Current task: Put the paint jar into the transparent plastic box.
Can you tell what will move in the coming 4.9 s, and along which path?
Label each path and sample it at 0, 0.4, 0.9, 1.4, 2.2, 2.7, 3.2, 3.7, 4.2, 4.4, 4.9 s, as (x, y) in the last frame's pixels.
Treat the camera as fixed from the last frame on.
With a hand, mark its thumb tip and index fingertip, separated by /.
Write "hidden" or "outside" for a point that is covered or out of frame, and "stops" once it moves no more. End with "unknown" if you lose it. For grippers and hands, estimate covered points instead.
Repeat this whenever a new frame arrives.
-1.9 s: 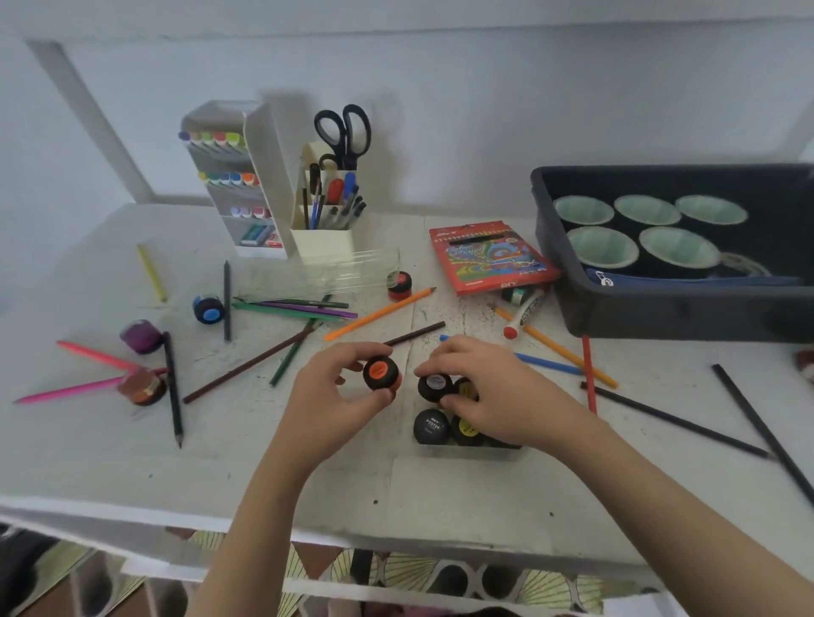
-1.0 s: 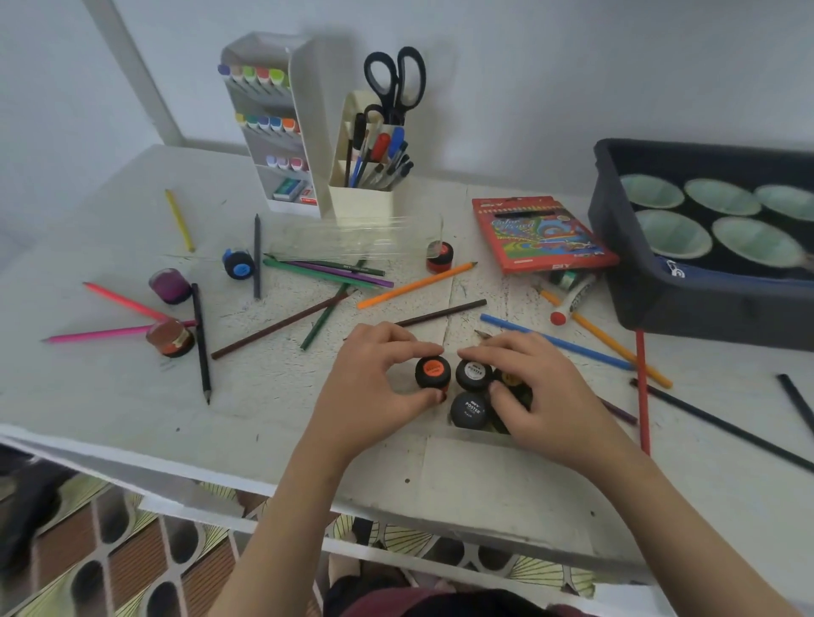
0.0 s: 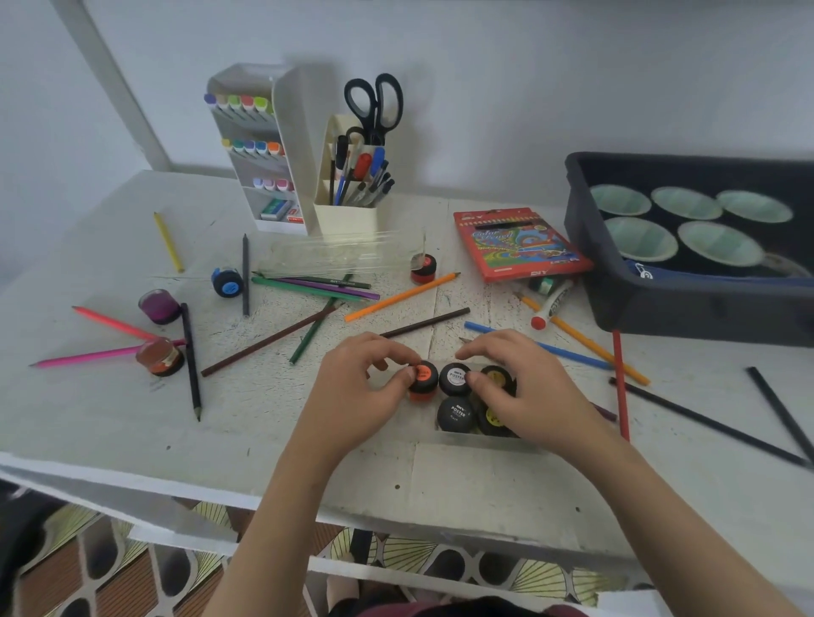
red paint jar: (424, 267) (424, 267) (433, 269) (442, 272) (420, 355) (418, 399) (421, 411) stops
teal paint jar: (543, 285) (543, 285) (543, 285) (548, 273) (506, 284) (475, 329) (462, 339) (460, 349) (428, 349) (398, 349) (387, 375)
left hand: (410, 370)/(425, 363) (411, 293)/(410, 264) (429, 266)/(450, 244) (448, 269)/(441, 256) (420, 374)/(446, 339) (417, 422)/(439, 382) (416, 408)/(420, 396) (421, 414)/(416, 394) (336, 353)/(356, 340) (330, 358)/(350, 347) (322, 364)/(349, 348)
right hand: (465, 370)/(451, 352) (534, 299)/(537, 291) (539, 290)/(556, 287) (543, 269)/(557, 277) (512, 258)/(518, 291) (489, 321)/(455, 311) (450, 329)/(437, 327) (464, 324)/(439, 349) (414, 360)/(425, 329) (380, 362)/(380, 329) (374, 381)/(361, 353)

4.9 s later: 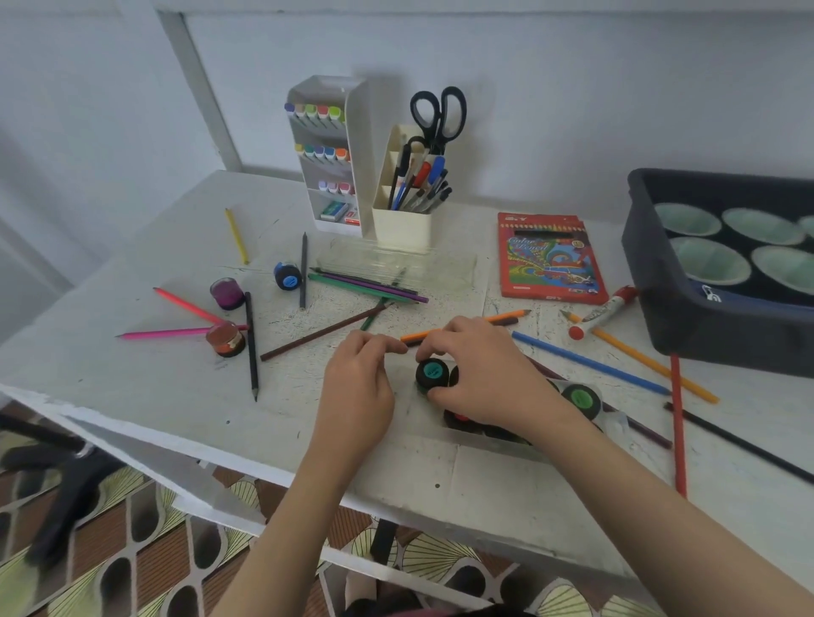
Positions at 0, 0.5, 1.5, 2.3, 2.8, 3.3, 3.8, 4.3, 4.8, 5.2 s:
brown paint jar: (226, 340) (226, 340) (226, 340) (200, 321) (326, 306) (420, 387) (421, 398) (413, 396) stops
blue paint jar: (287, 276) (287, 276) (287, 276) (279, 273) (370, 274) (434, 315) (431, 321) (401, 348) (393, 364) (388, 359)
left hand: (372, 359)/(398, 346) (370, 359)/(398, 345) (288, 335)/(303, 310) (210, 313)/(202, 300) (326, 313)/(335, 292) (422, 409)/(428, 371) (425, 394)/(419, 403) (330, 313)/(344, 318) (283, 299)/(295, 300) (263, 287)/(272, 277)
right hand: (421, 380)/(410, 352) (411, 367)/(419, 354) (393, 331)/(392, 317) (262, 265)/(286, 255) (349, 272)/(362, 262) (414, 323)/(424, 301) (412, 329)/(423, 306) (387, 367)/(389, 331) (384, 381)/(377, 350) (376, 354)/(374, 342)

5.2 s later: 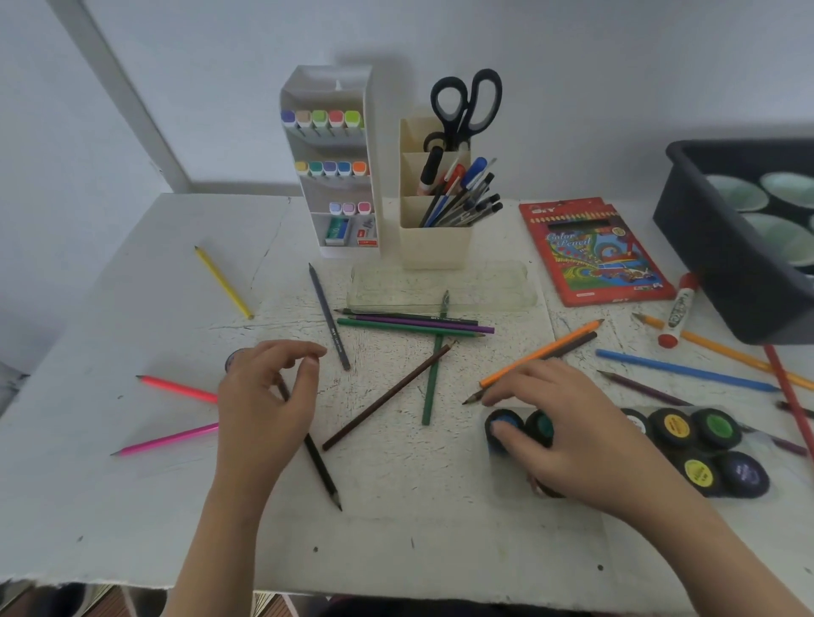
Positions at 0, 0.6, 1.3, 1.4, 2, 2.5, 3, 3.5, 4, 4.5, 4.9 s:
purple paint jar: (234, 361) (248, 369) (487, 379) (500, 386) (524, 465) (513, 477) stops
transparent plastic lid: (440, 286) (440, 286) (440, 286) (440, 286) (440, 286) (440, 286) (440, 286) (479, 294) (600, 340) (610, 418) (608, 440)
left hand: (308, 359)/(327, 351) (260, 386)/(260, 341) (501, 393)/(485, 359) (517, 406)/(493, 369) (406, 354)/(429, 329) (417, 347)/(430, 325) (341, 320)/(364, 292) (367, 295)/(384, 288) (476, 299)/(482, 284) (497, 404)/(474, 376) (502, 427)/(472, 401)
right hand: (488, 426)/(478, 408) (366, 382)/(357, 372) (479, 351)/(466, 337) (496, 371)/(485, 355) (525, 488)/(507, 448) (505, 460)/(486, 435) (541, 306)/(519, 296) (580, 323)/(588, 312) (727, 313)/(715, 306) (726, 379)/(716, 372) (708, 395)/(700, 373)

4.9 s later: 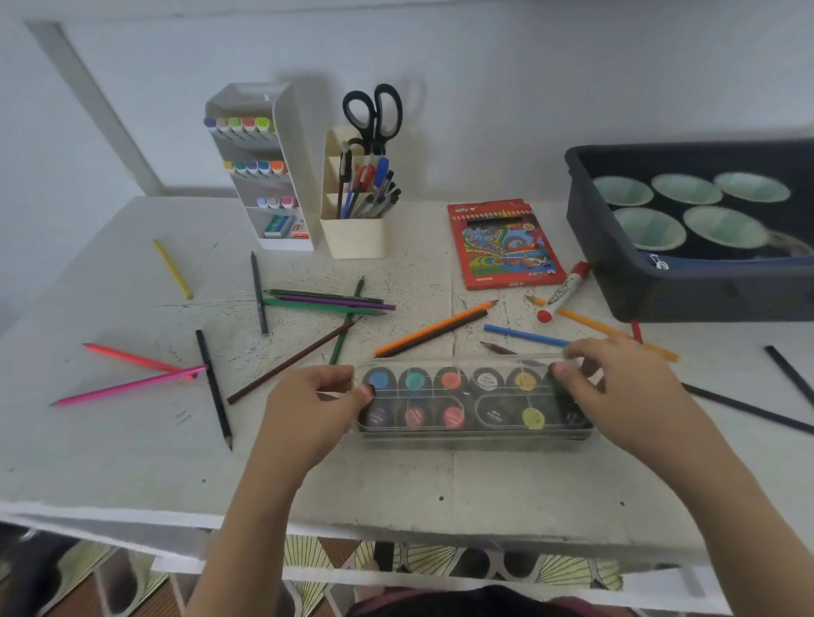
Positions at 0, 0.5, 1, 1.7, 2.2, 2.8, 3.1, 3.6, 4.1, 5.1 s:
transparent plastic lid: (468, 394) (470, 396) (471, 398) (470, 398) (470, 400) (463, 397) (492, 377) (760, 291) outside outside
transparent plastic box of paint jars: (472, 412) (472, 412) (472, 412) (472, 412) (473, 415) (466, 411) (497, 390) (770, 310) outside outside
left hand: (370, 379)/(355, 361) (371, 384)/(356, 380) (358, 386)/(353, 399) (361, 389)/(361, 406) (358, 375)/(363, 398) (383, 382)/(372, 394) (411, 364)/(406, 355) (699, 224)/(703, 211) outside outside
right hand: (550, 354)/(557, 340) (542, 371)/(561, 351) (564, 385)/(583, 409) (568, 392)/(587, 406) (571, 375)/(586, 404) (553, 382)/(579, 410) (602, 376)/(622, 404) outside outside outside

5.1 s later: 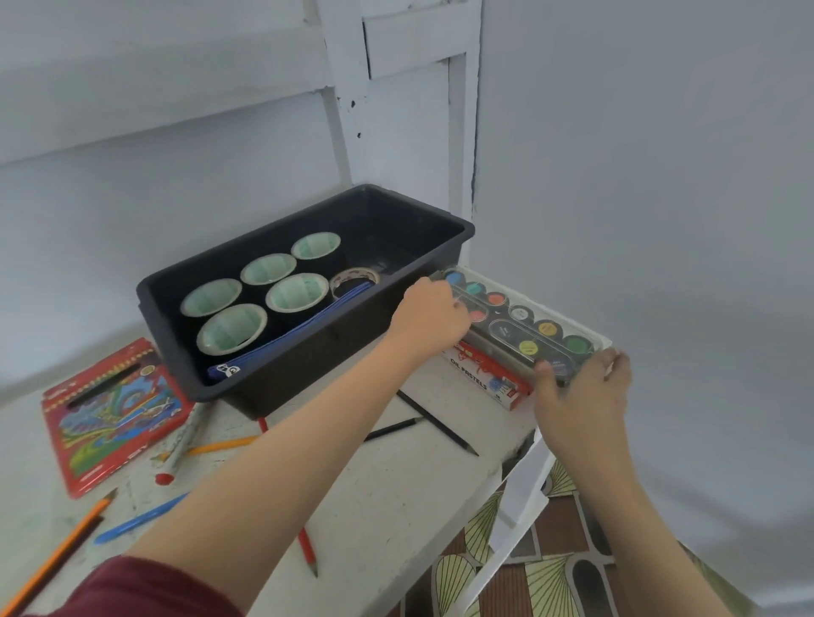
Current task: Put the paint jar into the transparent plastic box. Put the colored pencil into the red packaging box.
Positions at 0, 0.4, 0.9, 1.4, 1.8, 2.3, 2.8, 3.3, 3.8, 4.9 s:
transparent plastic lid: (515, 323) (508, 316) (483, 300) (483, 300) (483, 300) (483, 300) (483, 300) (483, 300) (483, 300) hidden
transparent plastic box of paint jars: (511, 335) (503, 328) (480, 313) stops
white marker with red cap: (182, 443) (182, 443) (182, 443) (182, 443) (182, 443) (182, 443) (182, 443) (182, 443) (180, 427) outside
left hand: (458, 299)/(450, 303) (384, 325)/(395, 302) (160, 389)/(183, 371) outside outside outside outside outside outside outside
right hand: (541, 357)/(610, 339) (519, 360)/(602, 336) (385, 367)/(430, 314) (58, 498)/(35, 505) outside outside outside (8, 591)/(18, 535) (134, 464)/(175, 431) outside

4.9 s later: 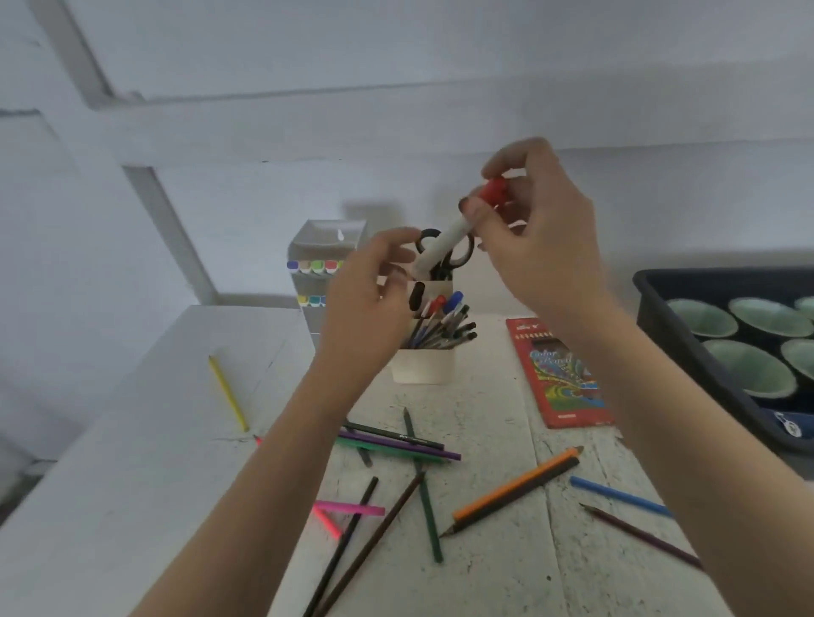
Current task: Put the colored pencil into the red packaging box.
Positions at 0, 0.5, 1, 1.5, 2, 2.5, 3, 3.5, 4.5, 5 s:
white marker with red cap: (458, 229) (433, 302) stops
red colored pencil box: (562, 373) (562, 373) (583, 379) (572, 357) (539, 379) (489, 556) outside (492, 616) (457, 602) (448, 609)
maroon colored pencil: (649, 538) (649, 538) (649, 538) (649, 538) (649, 538) (649, 538) (649, 538) (656, 568) outside outside
left hand: (396, 272)/(422, 232) (357, 292)/(386, 254) (547, 330)/(583, 303) (584, 378)/(567, 341) (500, 385)/(501, 363) (447, 496)/(486, 493) (511, 588)/(516, 536) outside/(554, 569) (488, 605)/(516, 572) outside
right hand: (465, 197)/(483, 178) (412, 255)/(418, 270) (578, 290)/(571, 283) (599, 346)/(613, 338) (595, 370)/(613, 359) (638, 520)/(629, 516) (629, 598)/outside (644, 518)/(640, 516) outside/(793, 615) outside

